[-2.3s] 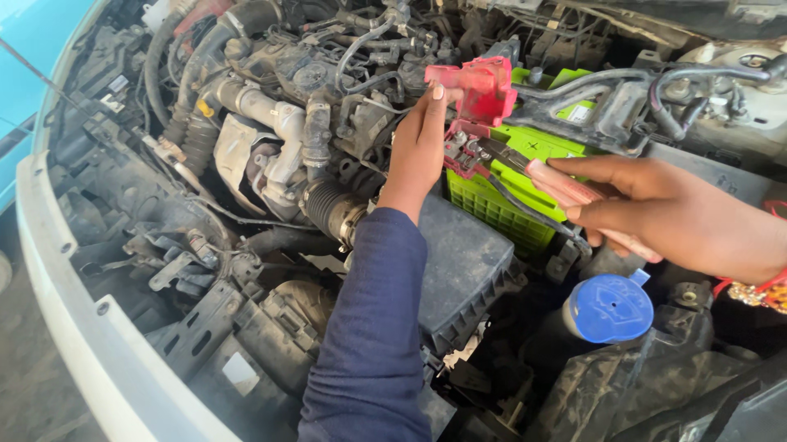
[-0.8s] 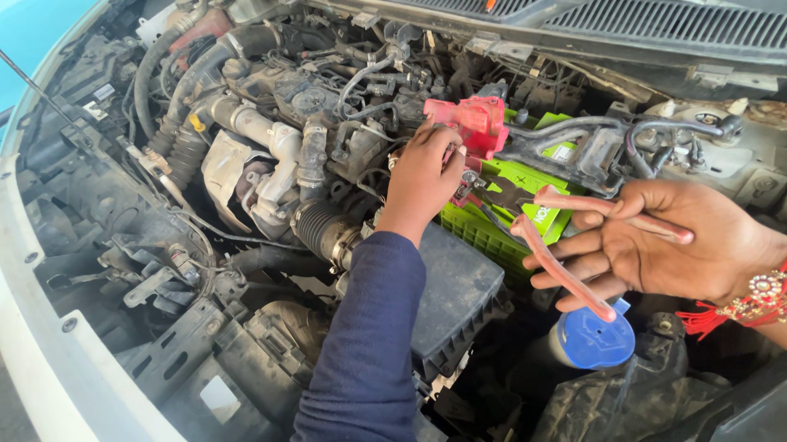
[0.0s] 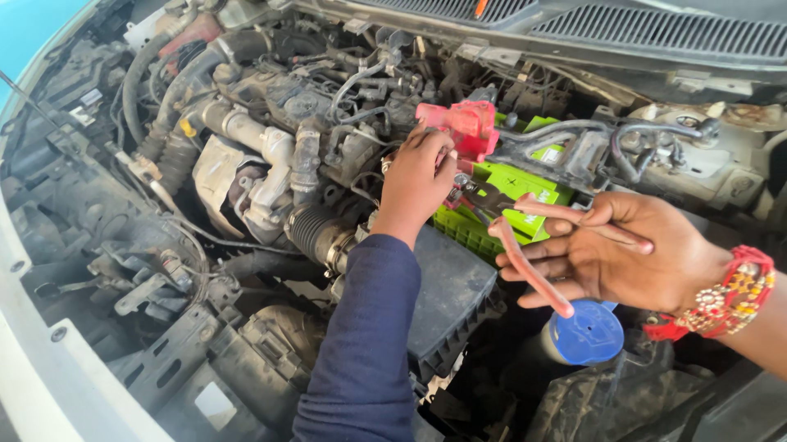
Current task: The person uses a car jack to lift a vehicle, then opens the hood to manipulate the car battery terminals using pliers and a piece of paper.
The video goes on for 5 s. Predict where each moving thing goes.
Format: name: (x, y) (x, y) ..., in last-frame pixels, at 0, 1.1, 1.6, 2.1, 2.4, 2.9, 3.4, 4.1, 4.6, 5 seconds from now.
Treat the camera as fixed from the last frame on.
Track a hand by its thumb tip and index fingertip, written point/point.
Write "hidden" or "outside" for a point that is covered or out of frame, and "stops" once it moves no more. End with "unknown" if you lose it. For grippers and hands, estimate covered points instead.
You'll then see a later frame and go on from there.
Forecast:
pliers with red handles: (516, 217) (516, 210) (548, 202) (565, 175) (550, 197) (529, 237) (545, 208) (531, 216) (536, 206) (540, 199)
red battery terminal cover: (462, 128) (461, 137) (451, 152) (447, 149) (452, 146) (460, 173) (460, 179) (466, 170) (468, 171) (475, 174)
left hand: (453, 152)/(448, 148) (451, 164)/(447, 156) (439, 173)/(431, 137) (439, 171)/(388, 129) (446, 155)/(415, 109) (448, 136)/(431, 154) (452, 162)/(446, 138) (457, 153)/(445, 151) (468, 161)/(452, 162) (471, 161)/(453, 160)
right hand: (589, 211)/(505, 213) (565, 204)/(514, 216) (602, 237)/(543, 213) (592, 197)/(590, 215) (565, 219)/(575, 228) (580, 301)/(537, 240) (596, 263)/(577, 200) (583, 276)/(549, 204) (584, 271)/(547, 190) (586, 263)/(559, 176)

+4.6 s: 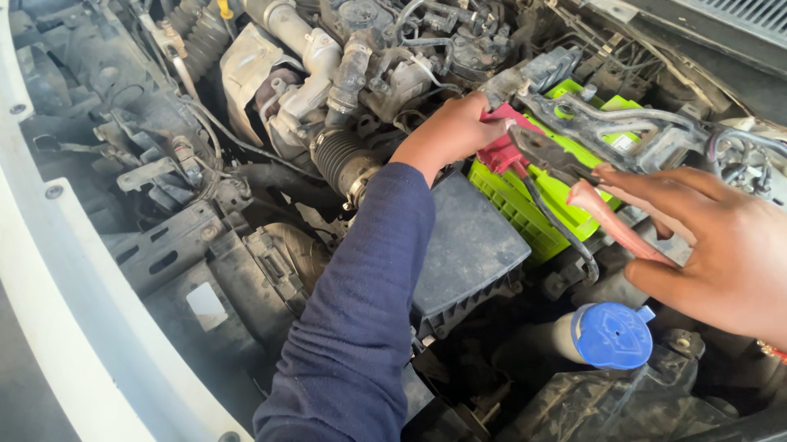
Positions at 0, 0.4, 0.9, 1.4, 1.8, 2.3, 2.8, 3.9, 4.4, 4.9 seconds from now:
pliers with red handles: (590, 188) (604, 179) (600, 177) (602, 192) (622, 175) (622, 169) (637, 163) (683, 141) (612, 195) (616, 182)
red battery terminal cover: (505, 139) (512, 143) (512, 142) (514, 143) (516, 140) (526, 140) (526, 141) (512, 150) (514, 141) (515, 143)
left hand: (508, 127)/(488, 127) (512, 128)/(489, 124) (512, 131)/(489, 127) (514, 130)/(490, 124) (505, 89)/(507, 95) (521, 85)/(504, 93) (522, 85)/(506, 92) (517, 156)/(506, 110) (511, 178)/(506, 68) (512, 181)/(520, 78)
right hand: (632, 265)/(608, 170) (645, 259)/(633, 156) (635, 255)/(621, 165) (653, 261)/(633, 165) (664, 249)/(641, 158) (649, 250)/(650, 143) (669, 254)/(680, 152) (719, 237)/(722, 128) (657, 267)/(628, 186) (649, 256)/(632, 194)

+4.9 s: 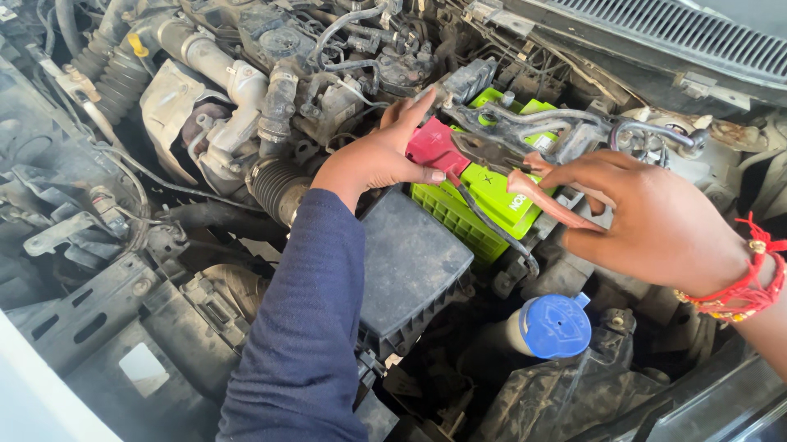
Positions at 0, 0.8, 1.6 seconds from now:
pliers with red handles: (529, 176) (516, 167) (515, 190)
red battery terminal cover: (437, 149) (430, 146) (422, 161)
left hand: (440, 185)/(431, 86) (405, 91)/(407, 72) (421, 149)/(405, 123)
right hand: (567, 238)/(544, 184) (543, 232)/(525, 173) (542, 237)/(515, 186)

